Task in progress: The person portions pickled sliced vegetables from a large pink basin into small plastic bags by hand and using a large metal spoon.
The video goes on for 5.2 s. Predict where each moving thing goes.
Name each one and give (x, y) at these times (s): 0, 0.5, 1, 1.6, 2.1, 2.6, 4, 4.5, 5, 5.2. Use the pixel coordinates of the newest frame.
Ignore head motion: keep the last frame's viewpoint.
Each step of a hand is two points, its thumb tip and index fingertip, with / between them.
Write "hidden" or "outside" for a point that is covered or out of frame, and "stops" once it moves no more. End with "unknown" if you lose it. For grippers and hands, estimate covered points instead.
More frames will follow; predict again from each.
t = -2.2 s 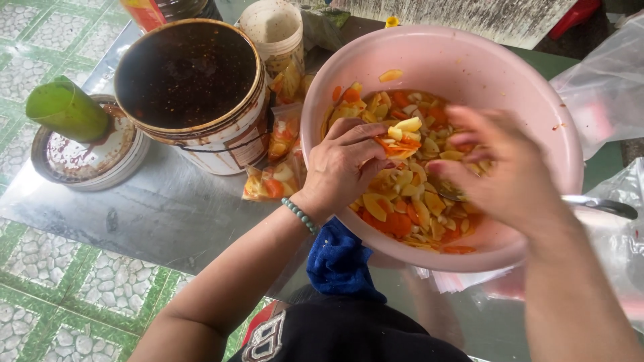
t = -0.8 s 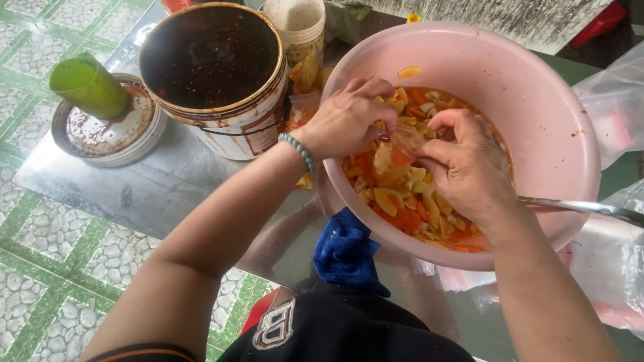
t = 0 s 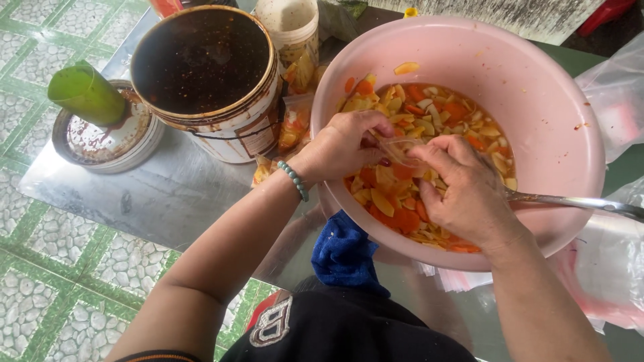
small clear zip bag: (399, 161) (406, 165) (406, 175) (399, 173) (397, 172) (394, 171) (401, 170) (409, 165) (419, 139) (407, 119)
left hand: (380, 156)/(387, 135) (389, 169)/(404, 144) (396, 171)/(404, 159) (397, 162)/(395, 151) (392, 153)/(393, 148) (393, 156)/(395, 150) (393, 143)/(394, 145) (391, 133)/(386, 137) (411, 168)/(412, 117) (396, 152)/(391, 103)
right hand: (422, 185)/(411, 159) (419, 185)/(410, 158) (417, 190)/(405, 168) (431, 167)/(436, 145) (424, 163)/(425, 149) (415, 159)/(414, 145) (418, 163)/(422, 146) (441, 171)/(446, 159) (469, 129)/(475, 117) (469, 138)/(486, 122)

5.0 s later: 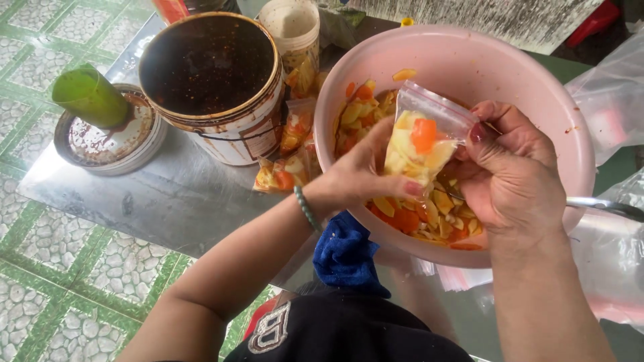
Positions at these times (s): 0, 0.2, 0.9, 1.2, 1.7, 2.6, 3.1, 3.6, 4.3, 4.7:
small clear zip bag: (425, 139) (413, 119) (356, 140) (269, 164) (302, 155) (301, 149) stops
small clear zip bag: hidden hidden hidden hidden hidden hidden (443, 203) (409, 158) (404, 167) (394, 161)
blue cloth: (346, 255) (346, 255) (346, 255) (346, 255) (340, 252) (358, 247) (347, 259) stops
left hand: (414, 169)/(413, 119) (398, 153)/(393, 105) (336, 140)/(364, 116) (278, 173)/(269, 146) (326, 218)/(323, 164) (348, 267)/(359, 236) (432, 217)/(440, 213) (418, 200)/(426, 193) (415, 201)/(416, 198) (408, 199)/(406, 199)
right hand: (470, 131)/(476, 118) (470, 140)/(486, 124) (444, 186)/(444, 172) (460, 237)/(440, 203) (357, 280)/(339, 253) (478, 263)/(483, 259) (473, 230)/(476, 224) (424, 211)/(431, 186) (426, 216)/(423, 196) (418, 197)/(418, 185)

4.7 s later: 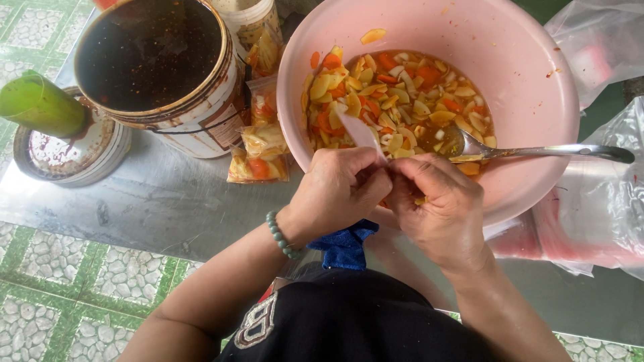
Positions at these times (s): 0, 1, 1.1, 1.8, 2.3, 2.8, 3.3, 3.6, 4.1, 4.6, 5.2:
small clear zip bag: (364, 139) (406, 107) (408, 106) (335, 116) (358, 130) (361, 128) (373, 129) (362, 139) (369, 127) (356, 131) (364, 140)
large metal spoon: (529, 151) (529, 151) (529, 151) (506, 165) (515, 107) (506, 136) (516, 82) (466, 77) (498, 105) (478, 98) (486, 68)
left hand: (383, 176)/(382, 177) (392, 131)/(392, 123) (390, 128)/(388, 120) (332, 131)/(334, 124) (358, 150)/(356, 138) (358, 147)/(357, 136) (368, 148)/(370, 138) (368, 140)/(359, 128) (365, 149)/(364, 133) (355, 138)/(355, 127) (361, 136)/(358, 129)
right hand: (393, 174)/(391, 161) (424, 157)/(423, 121) (407, 164)/(409, 131) (542, 184)/(556, 158) (504, 112)/(505, 115) (501, 118)/(491, 135) (620, 40)/(573, 78) (531, 64)/(517, 79) (499, 94)/(498, 109) (501, 74)/(489, 88) (572, 44)/(536, 74)

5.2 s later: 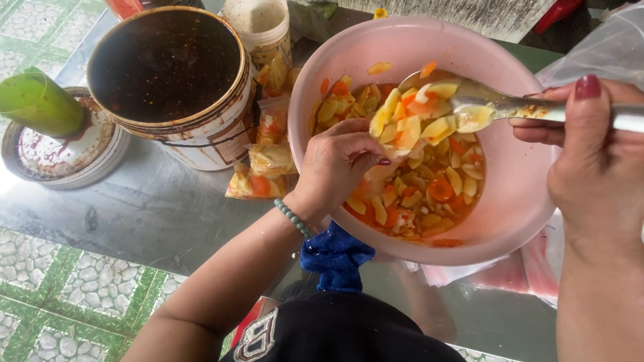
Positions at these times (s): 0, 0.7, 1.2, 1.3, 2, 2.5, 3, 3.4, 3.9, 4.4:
small clear zip bag: (383, 161) (371, 166) (372, 163) (369, 164) (384, 162) (386, 166) (380, 168) (381, 166) (387, 176) (385, 176)
large metal spoon: (513, 108) (504, 139) (495, 145) (501, 150) (507, 142) (524, 186) (518, 184) stops
handful of pickled vegetable slices: hidden hidden hidden hidden hidden hidden hidden (406, 140) (399, 147) (385, 151)
left hand: (381, 157)/(380, 150) (366, 157)/(363, 151) (365, 169)/(364, 160) (359, 161)/(362, 155) (376, 172)/(375, 165) (380, 165)/(377, 160) (378, 163)/(375, 155) (367, 169)/(375, 161) (377, 174)/(377, 166) (376, 176)/(378, 166)
right hand: (588, 95)/(551, 117) (533, 128)/(518, 134) (485, 140)/(478, 151) (499, 134)/(490, 146) (556, 140)/(531, 141) (548, 165)/(570, 159) (444, 139)/(429, 126) (405, 151)/(403, 132) (407, 149)/(404, 129) (400, 158)/(387, 153)

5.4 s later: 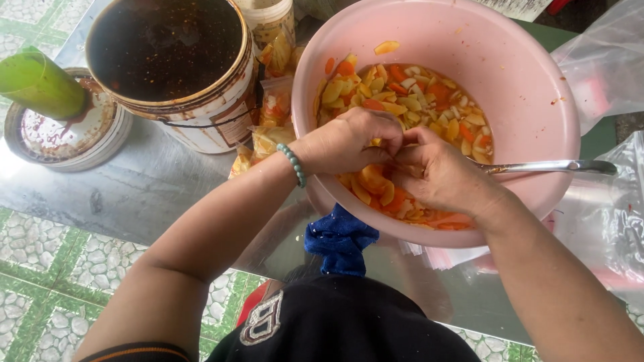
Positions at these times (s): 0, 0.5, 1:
left hand: (385, 162)/(388, 152) (385, 176)/(391, 164) (386, 165)/(389, 156)
right hand: (392, 181)/(382, 170) (404, 197)/(404, 171) (406, 186)/(404, 175)

